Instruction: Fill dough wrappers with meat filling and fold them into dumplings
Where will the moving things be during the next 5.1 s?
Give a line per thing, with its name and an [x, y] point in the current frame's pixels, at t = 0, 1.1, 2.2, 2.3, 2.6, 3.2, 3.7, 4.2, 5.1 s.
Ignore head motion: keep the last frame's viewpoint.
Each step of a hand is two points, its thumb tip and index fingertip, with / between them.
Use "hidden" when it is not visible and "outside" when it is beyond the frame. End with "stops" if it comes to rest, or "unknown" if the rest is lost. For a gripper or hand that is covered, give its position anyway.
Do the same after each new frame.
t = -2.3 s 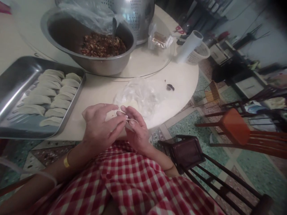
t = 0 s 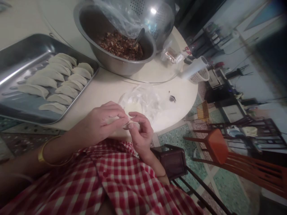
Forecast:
folded dumpling: [130, 125] [127, 125] [126, 121] [123, 121] [126, 121] [128, 120] [130, 119] [133, 117] [138, 118]
left hand: [126, 119]/[126, 127] [122, 121]/[122, 121] [123, 120]/[124, 120] [123, 122]/[123, 117] [120, 121]/[119, 123] [124, 121]/[126, 116] [125, 119]/[128, 114] [131, 112]/[135, 111] [135, 119]/[136, 119]
right hand: [129, 124]/[130, 122] [128, 126]/[125, 122] [131, 123]/[129, 117] [132, 122]/[131, 115] [132, 123]/[130, 116] [142, 120]/[130, 112] [143, 120]/[133, 108] [145, 120]/[139, 101] [144, 114]/[141, 115]

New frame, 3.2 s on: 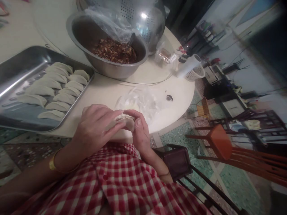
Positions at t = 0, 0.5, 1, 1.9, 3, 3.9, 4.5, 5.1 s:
folded dumpling: [124, 122] [126, 120] [128, 118] [134, 119] [134, 119] [136, 121] stops
left hand: [120, 123]/[122, 118] [122, 121]/[125, 116] [127, 114]/[131, 113] [132, 120]/[133, 120] [131, 117]/[132, 117] [134, 120]/[135, 121] [134, 118]/[136, 118] [133, 115]/[135, 114]
right hand: [137, 120]/[126, 113] [138, 120]/[129, 110] [139, 120]/[133, 102] [139, 115]/[137, 116] [137, 121]/[135, 117] [142, 120]/[138, 122] [138, 123]/[137, 119] [140, 121]/[141, 116]

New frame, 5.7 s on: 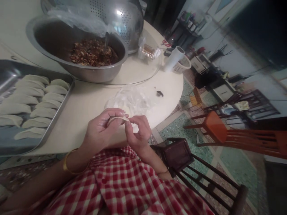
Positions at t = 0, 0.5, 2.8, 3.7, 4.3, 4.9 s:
folded dumpling: [125, 122] [127, 123] [136, 136] [134, 136] [133, 135] [132, 133]
left hand: [120, 118]/[123, 117] [121, 119]/[125, 118] [136, 132]/[135, 126] [133, 132]/[134, 134] [128, 132]/[131, 132] [122, 131]/[122, 128]
right hand: [128, 121]/[126, 122] [126, 121]/[124, 113] [144, 114]/[120, 111] [141, 115]/[129, 110] [145, 117]/[134, 109] [149, 117]/[136, 107]

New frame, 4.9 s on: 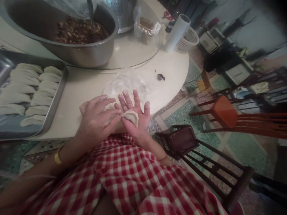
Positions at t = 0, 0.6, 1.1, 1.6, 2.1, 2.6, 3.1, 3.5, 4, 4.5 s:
folded dumpling: [130, 118] [130, 119] [130, 119] [130, 119] [128, 120] [83, 122] outside outside outside outside
left hand: [119, 115]/[119, 113] [122, 116]/[124, 114] [123, 116]/[125, 113] [125, 115]/[129, 112] [124, 117]/[132, 114] [79, 117]/[83, 113] outside outside/[1, 126] outside unknown
right hand: [147, 100]/[133, 91] [145, 101]/[132, 92] [144, 101]/[131, 92] [144, 100]/[129, 91] [137, 101]/[123, 90] [96, 90]/[71, 86] [70, 83]/[43, 85] [88, 83]/[70, 83] [111, 83]/[94, 79] [122, 87]/[107, 84]

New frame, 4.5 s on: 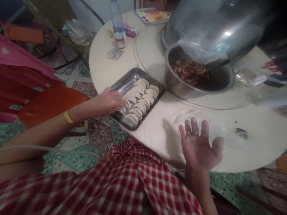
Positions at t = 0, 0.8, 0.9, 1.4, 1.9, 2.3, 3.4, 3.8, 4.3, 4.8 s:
round dough wrapper: hidden hidden hidden hidden [184, 130] [184, 130] [173, 128] [174, 132] [183, 122] [189, 118]
thin clear plastic bag: [202, 122] [202, 122] [202, 122] [202, 122] [202, 122] [202, 122] [216, 135] [221, 139] stops
right hand: [222, 136]/[205, 124] [226, 140]/[208, 127] [228, 142]/[210, 129] [238, 150]/[219, 135] [235, 164]/[235, 153] [213, 152]/[212, 145] [207, 148]/[205, 141] [197, 146]/[195, 140] [215, 128]/[210, 130] [212, 117]/[208, 121]

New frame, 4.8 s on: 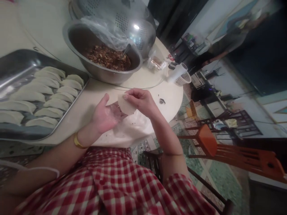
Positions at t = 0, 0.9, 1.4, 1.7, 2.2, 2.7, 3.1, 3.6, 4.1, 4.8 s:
round dough wrapper: [127, 104] [116, 102] [117, 101] [117, 102] [114, 112] [116, 111] [117, 112] [117, 111] [117, 111] [112, 103]
metal spoon: [126, 51] [126, 51] [126, 51] [132, 55] [122, 58] [122, 59] [115, 56] [119, 56] [121, 61] [125, 53]
thin clear plastic bag: [137, 118] [137, 104] stops
left hand: [110, 94]/[124, 98] [117, 96]/[123, 92] [113, 93]/[123, 89] [108, 89]/[120, 86] [103, 90]/[114, 87] [104, 93]/[116, 89] [104, 95]/[116, 96] [103, 95]/[114, 94] [103, 95]/[114, 94] [93, 87]/[106, 83]
right hand: [121, 94]/[124, 99] [128, 98]/[129, 91] [138, 92]/[135, 90] [135, 60]/[133, 55] [117, 49]/[117, 56] [121, 50]/[120, 60] [113, 51]/[111, 55] [119, 53]/[116, 55] [120, 53]/[118, 58] [132, 43]/[129, 46]

